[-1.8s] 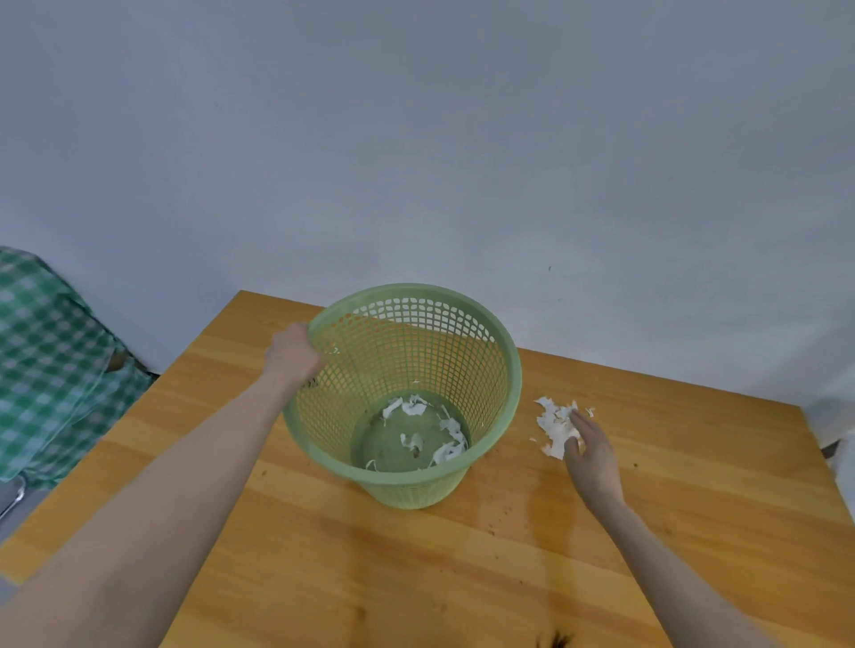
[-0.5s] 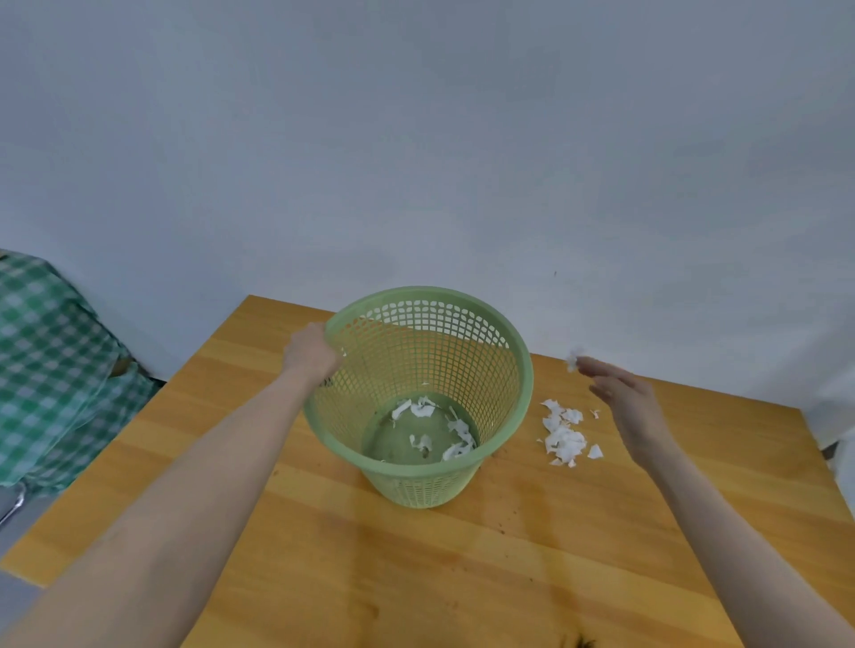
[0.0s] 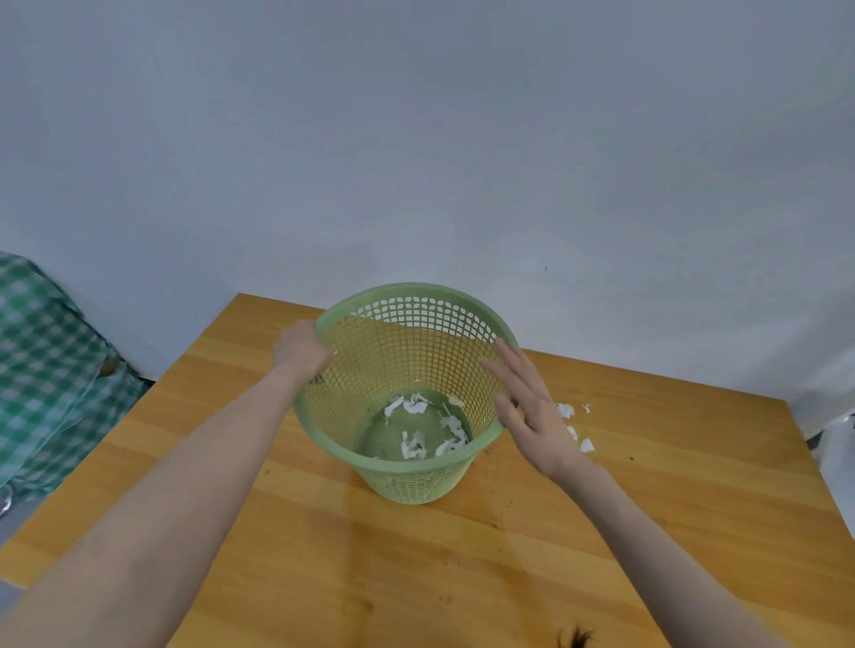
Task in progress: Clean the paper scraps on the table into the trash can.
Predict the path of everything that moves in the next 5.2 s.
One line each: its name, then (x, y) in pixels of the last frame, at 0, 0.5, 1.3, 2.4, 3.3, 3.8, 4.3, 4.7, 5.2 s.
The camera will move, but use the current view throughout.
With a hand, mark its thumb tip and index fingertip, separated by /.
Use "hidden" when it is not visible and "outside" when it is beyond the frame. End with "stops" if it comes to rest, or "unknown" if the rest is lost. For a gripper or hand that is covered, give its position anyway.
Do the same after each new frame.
small white paper scrap: hidden hidden hidden hidden hidden (574, 458) (550, 360) hidden hidden
right hand: (497, 390)/(477, 358) (563, 488)/(552, 449) (534, 364)/(507, 342) (571, 449)/(564, 439) (573, 474)/(565, 447) (585, 476)/(572, 452) (573, 382)/(555, 353) (524, 380)/(516, 346) (561, 511)/(559, 471)

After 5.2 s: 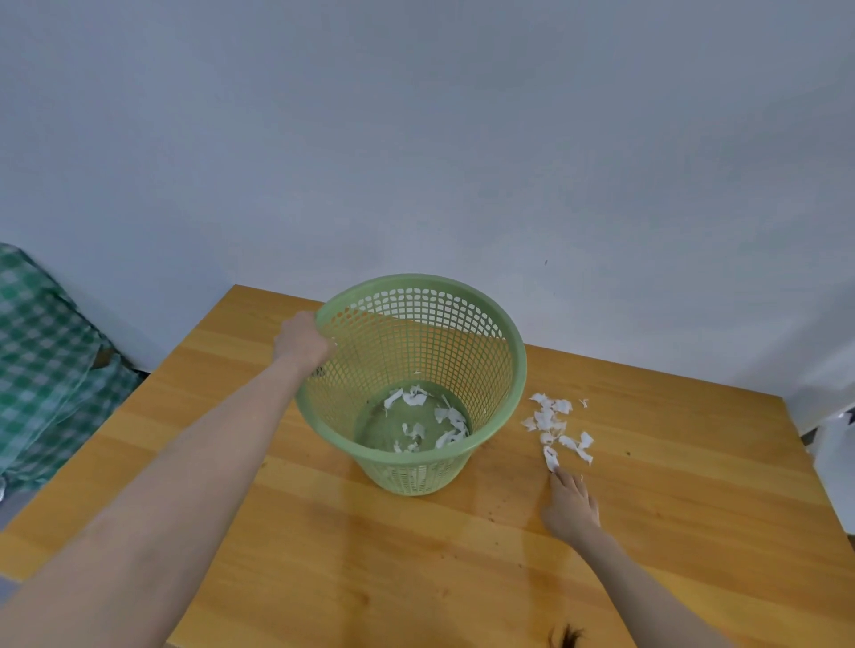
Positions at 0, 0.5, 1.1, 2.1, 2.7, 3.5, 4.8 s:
white paper strip: (550, 457) (458, 342) (438, 434) hidden hidden hidden hidden
small white paper scrap: (568, 442) (568, 442) (568, 442) (482, 353) hidden hidden hidden
right hand: (558, 506)/(556, 465) (477, 397)/(462, 363) (573, 478)/(578, 455) (502, 394)/(484, 356) (553, 475)/(546, 444) (555, 450)/(560, 419) (583, 478)/(578, 444)

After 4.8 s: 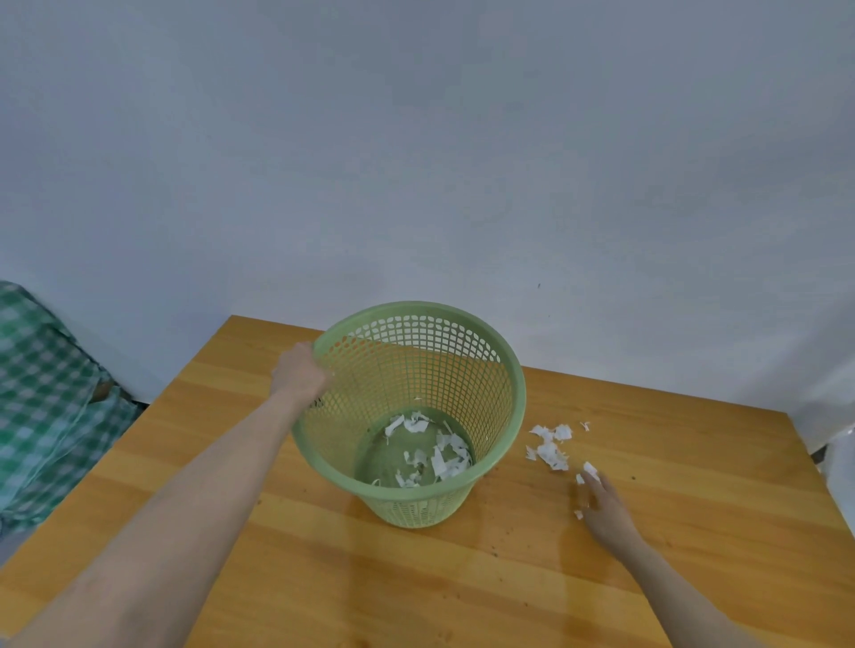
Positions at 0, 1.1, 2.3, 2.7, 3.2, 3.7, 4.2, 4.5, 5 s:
torn white paper piece: (590, 470) (443, 411) hidden hidden hidden hidden hidden hidden hidden
clump of white paper scraps: (552, 454) (552, 454) (561, 456) (547, 457) (539, 467) (551, 428) (422, 451) hidden hidden
left hand: (326, 371)/(324, 362) (326, 377)/(322, 366) (340, 344)/(346, 338) (337, 341)/(344, 335) (338, 344)/(344, 333) (338, 345)/(342, 337) (338, 344)/(343, 341) (339, 343)/(343, 337) (337, 344)/(341, 332)
right hand: (588, 506)/(581, 470) (484, 426)/(460, 404) (541, 494)/(531, 459) (537, 491)/(535, 472) (553, 476)/(537, 459) (571, 442)/(551, 427) (488, 423)/(468, 403) (530, 512)/(520, 474) (487, 529)/(473, 485)

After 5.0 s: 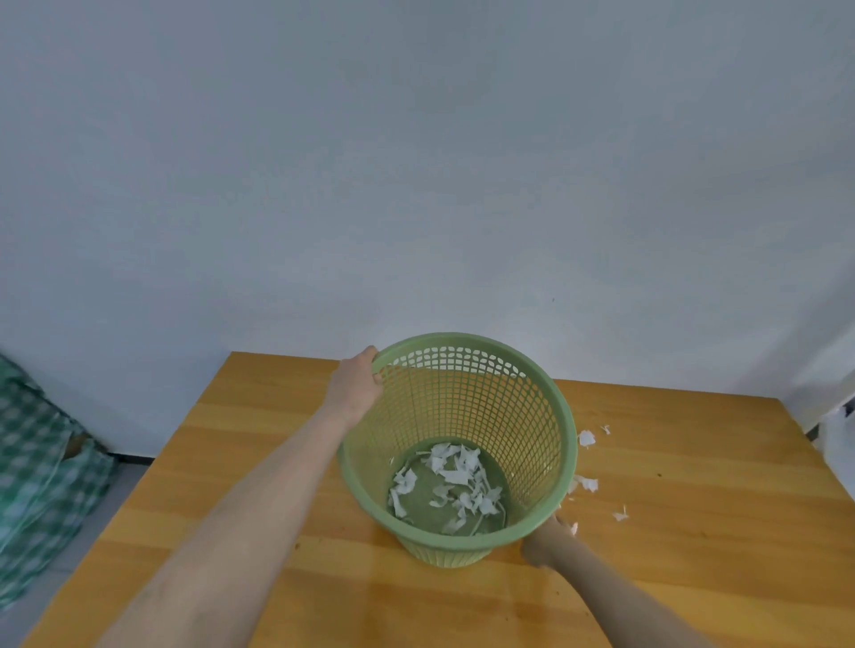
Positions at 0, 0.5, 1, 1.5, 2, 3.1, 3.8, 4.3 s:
green plastic mesh trash can: (457, 449) (452, 450) (451, 450) (453, 451) (448, 451) (452, 449) (437, 436) (425, 417)
small white paper scrap: (573, 529) (573, 529) (573, 529) (582, 509) hidden hidden hidden hidden
left hand: (375, 373)/(375, 360) (375, 374)/(377, 366) (375, 372)/(375, 363) (376, 373)/(377, 364) (378, 374)/(377, 362) (378, 372)/(377, 357) (366, 363)/(369, 358) (359, 353)/(358, 350)
right hand: (535, 543)/(512, 501) (572, 415)/(562, 385) (586, 534)/(575, 503) (592, 542)/(586, 500) (558, 436)/(536, 400) (593, 440)/(596, 405) (641, 517)/(632, 499) (615, 544)/(610, 503)

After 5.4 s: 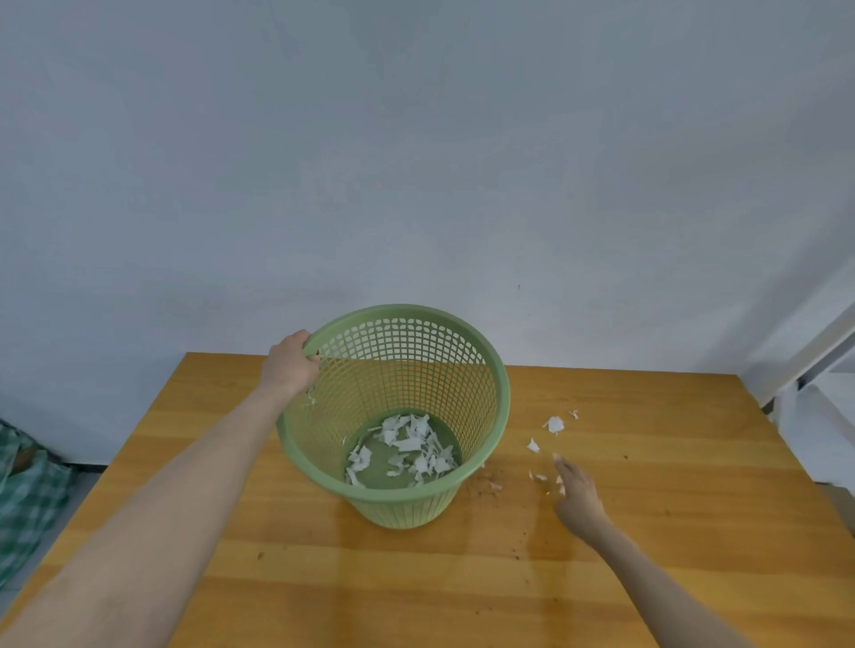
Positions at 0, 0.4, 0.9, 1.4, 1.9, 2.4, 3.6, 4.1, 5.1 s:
green plastic mesh trash can: (394, 417) (396, 417) (395, 416) (397, 415) (399, 416) (397, 416) (393, 389) stops
torn white paper piece: (558, 470) (457, 376) hidden hidden hidden hidden hidden hidden hidden
tiny white paper scrap: (540, 477) (540, 477) (540, 477) (528, 470) (520, 470) (543, 424) hidden hidden hidden
rounded white paper scrap: (554, 425) (554, 425) (554, 425) (554, 425) (554, 425) (554, 425) (554, 425) (548, 425) (517, 352)
left hand: (312, 355)/(316, 353) (314, 355)/(317, 353) (315, 355)/(318, 353) (314, 354)/(318, 353) (313, 355)/(318, 353) (313, 354)/(317, 354) (323, 332)/(322, 330) stops
right hand: (568, 499)/(557, 454) (493, 409)/(457, 370) (567, 476)/(559, 449) (544, 514)/(522, 467) (536, 509)/(516, 462) (544, 451)/(545, 412) (568, 463)/(557, 431) (557, 450)/(549, 426) (527, 394)/(508, 345)

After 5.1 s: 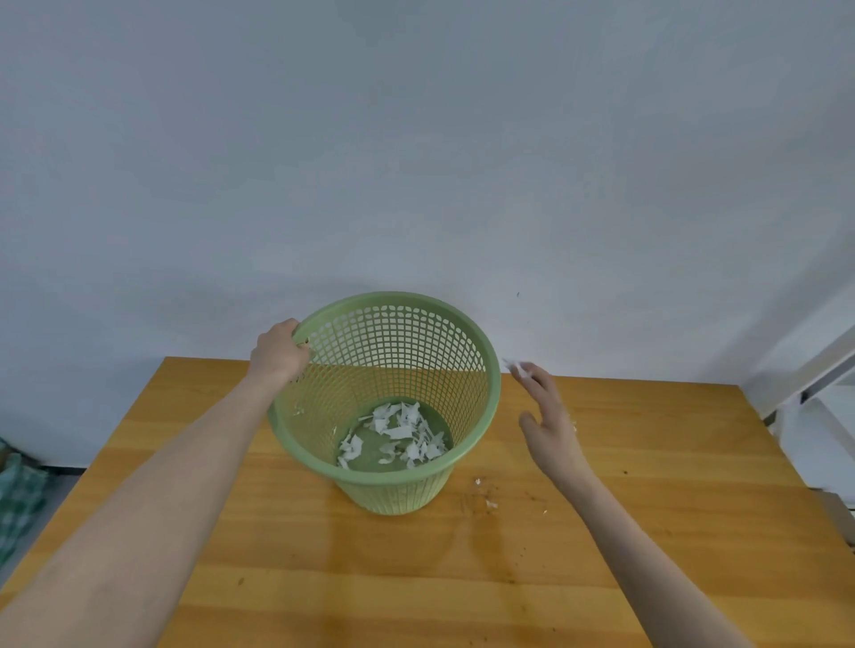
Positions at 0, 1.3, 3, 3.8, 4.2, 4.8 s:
green plastic mesh trash can: (385, 402) (389, 400) (149, 476) (135, 474) (137, 473) (168, 481)
left hand: (304, 343)/(306, 341) (302, 344)/(306, 344) outside outside outside (3, 506)/(9, 488)
right hand: (526, 414)/(507, 362) (567, 456)/(564, 442) (372, 473)/(361, 451) unknown

